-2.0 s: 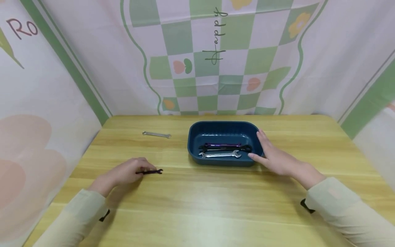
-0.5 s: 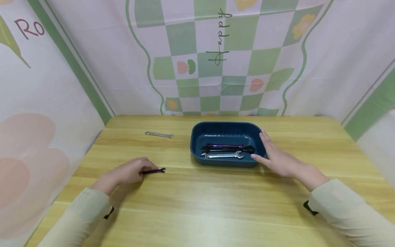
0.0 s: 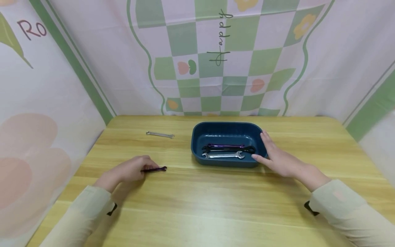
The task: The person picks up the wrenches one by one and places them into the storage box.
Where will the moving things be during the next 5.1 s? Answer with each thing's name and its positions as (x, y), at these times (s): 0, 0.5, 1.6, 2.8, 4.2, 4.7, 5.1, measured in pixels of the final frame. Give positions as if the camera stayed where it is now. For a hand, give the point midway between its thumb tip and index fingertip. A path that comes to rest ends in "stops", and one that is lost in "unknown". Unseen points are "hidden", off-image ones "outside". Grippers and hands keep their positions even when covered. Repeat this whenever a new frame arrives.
small purple wrench: (154, 169) (157, 165) (163, 150) (179, 144) (206, 140) (214, 138) (222, 137)
left hand: (158, 171) (163, 166) (168, 152) (184, 146) (209, 141) (219, 139) (225, 137)

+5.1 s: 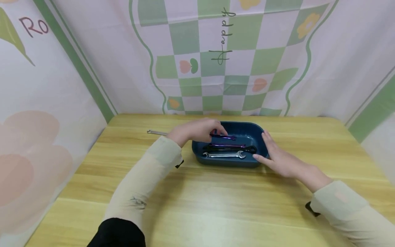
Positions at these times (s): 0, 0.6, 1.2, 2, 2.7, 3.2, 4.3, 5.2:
small purple wrench: (223, 137) (230, 135) (236, 136) (236, 138) (235, 140) (233, 142) (230, 142) (230, 143)
left hand: (227, 137) (235, 136) (240, 136) (241, 139) (239, 141) (238, 141) (234, 141) (235, 142)

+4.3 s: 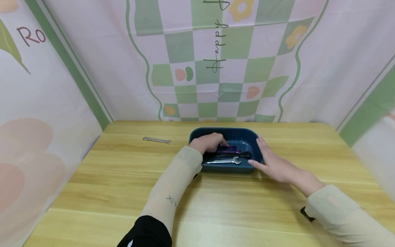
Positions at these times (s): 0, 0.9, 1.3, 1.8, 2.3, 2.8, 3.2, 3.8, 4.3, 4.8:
left hand: (230, 146) (230, 147) (231, 146) (229, 143) (222, 138) (214, 133) (204, 130) (184, 136) (176, 140) (173, 142)

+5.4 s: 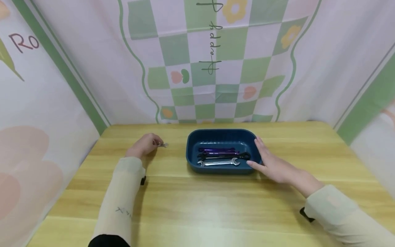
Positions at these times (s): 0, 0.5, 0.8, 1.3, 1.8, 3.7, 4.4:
small silver wrench: (156, 144) (156, 146) (156, 146) (156, 146) (155, 146) hidden (169, 139)

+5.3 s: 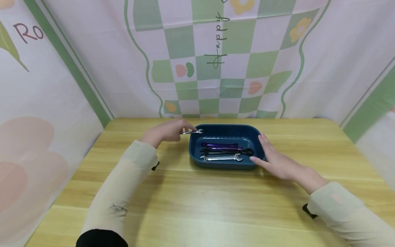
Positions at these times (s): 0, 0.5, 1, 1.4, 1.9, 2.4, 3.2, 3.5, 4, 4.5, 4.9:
small silver wrench: (191, 132) (202, 131) (211, 131) (218, 132) (228, 135) (231, 137) (230, 140) (229, 142) (228, 142) stops
left hand: (194, 134) (205, 132) (214, 132) (221, 132) (231, 135) (234, 137) (235, 140) stops

